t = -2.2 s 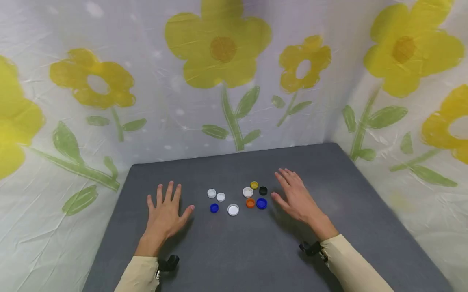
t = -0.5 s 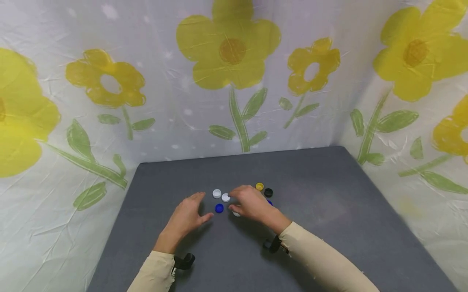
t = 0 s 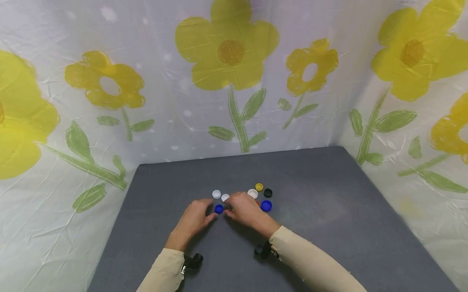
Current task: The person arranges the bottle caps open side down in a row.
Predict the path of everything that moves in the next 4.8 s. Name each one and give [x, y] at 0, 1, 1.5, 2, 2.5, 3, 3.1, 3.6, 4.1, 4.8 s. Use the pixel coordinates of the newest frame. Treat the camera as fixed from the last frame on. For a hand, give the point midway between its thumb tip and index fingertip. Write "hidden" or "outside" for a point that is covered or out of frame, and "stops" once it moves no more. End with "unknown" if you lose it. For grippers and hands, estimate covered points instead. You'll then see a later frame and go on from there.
small blue bottle cap: [219, 209] [218, 208] [216, 210] [216, 218] [217, 224] [214, 228] [213, 227] [211, 221] [212, 225] [208, 236]
left hand: [211, 208] [214, 208] [211, 210] [211, 218] [209, 224] [209, 228] [209, 227] [206, 223] [206, 224] [202, 237]
right hand: [221, 206] [219, 209] [215, 210] [214, 218] [214, 223] [212, 227] [213, 226] [211, 221] [209, 225] [205, 236]

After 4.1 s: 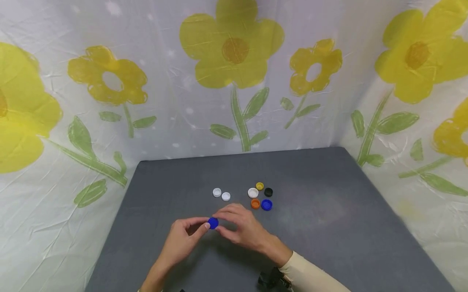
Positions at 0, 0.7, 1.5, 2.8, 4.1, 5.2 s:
small blue bottle cap: [213, 223] [209, 234] [209, 247] stops
left hand: [207, 222] [203, 235] [203, 247] [205, 220] [228, 214] [232, 213]
right hand: [211, 223] [206, 234] [207, 246] [227, 215] [238, 208] [239, 209]

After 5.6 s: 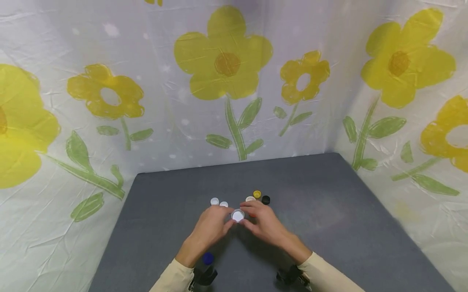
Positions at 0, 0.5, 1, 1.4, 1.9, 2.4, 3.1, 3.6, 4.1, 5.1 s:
large white bottle cap with clear rim: [238, 216] [240, 222] [237, 224] [232, 221] [235, 224] [236, 225] [232, 236] [227, 248] [227, 257] [227, 258]
left hand: [231, 219] [231, 222] [230, 224] [226, 221] [228, 225] [229, 226] [226, 238] [221, 250] [220, 258] [213, 227]
right hand: [235, 215] [237, 221] [236, 223] [237, 219] [234, 223] [235, 225] [231, 236] [227, 248] [226, 256] [242, 230]

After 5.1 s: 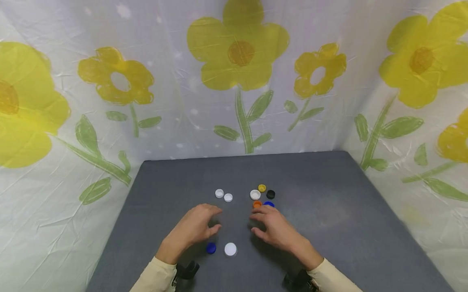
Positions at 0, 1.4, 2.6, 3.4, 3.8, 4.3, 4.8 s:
orange bottle cap: [257, 204] [257, 204] [257, 205] [251, 211] [250, 213] [248, 214] [252, 217]
left hand: [218, 219] [248, 207] [250, 205] [244, 209] [243, 213] stops
right hand: [247, 223] [257, 206] [254, 204] [249, 210] [247, 212] [247, 214] [250, 217]

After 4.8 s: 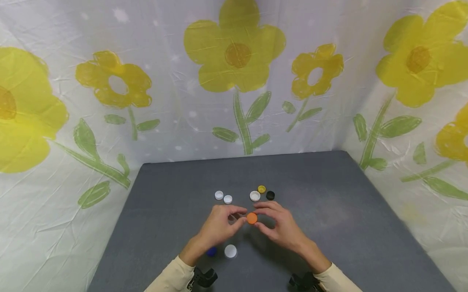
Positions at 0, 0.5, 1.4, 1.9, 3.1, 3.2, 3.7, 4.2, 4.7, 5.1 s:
orange bottle cap: [252, 218] [251, 233] [250, 249] stops
left hand: [243, 216] [245, 234] [242, 250] [242, 245] [258, 210] [259, 210] [260, 210] [260, 208] stops
right hand: [249, 218] [249, 234] [247, 247] [250, 242] [271, 205] [271, 205] [269, 207] [266, 208] [266, 206] [265, 203]

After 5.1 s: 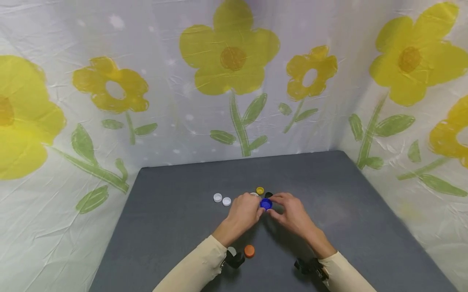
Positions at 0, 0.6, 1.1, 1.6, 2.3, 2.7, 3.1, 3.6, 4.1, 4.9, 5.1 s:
large blue bottle cap: [266, 204] [266, 207] [260, 206] [260, 209] [270, 227] [270, 239] [270, 244] stops
left hand: [257, 207] [259, 207] [253, 206] [253, 208] [263, 227] [261, 241] [261, 244] [260, 245] [248, 225] [208, 200] [207, 199]
right hand: [263, 205] [263, 207] [261, 206] [259, 210] [267, 227] [267, 238] [267, 242] [266, 245] [260, 226] [229, 200] [223, 196]

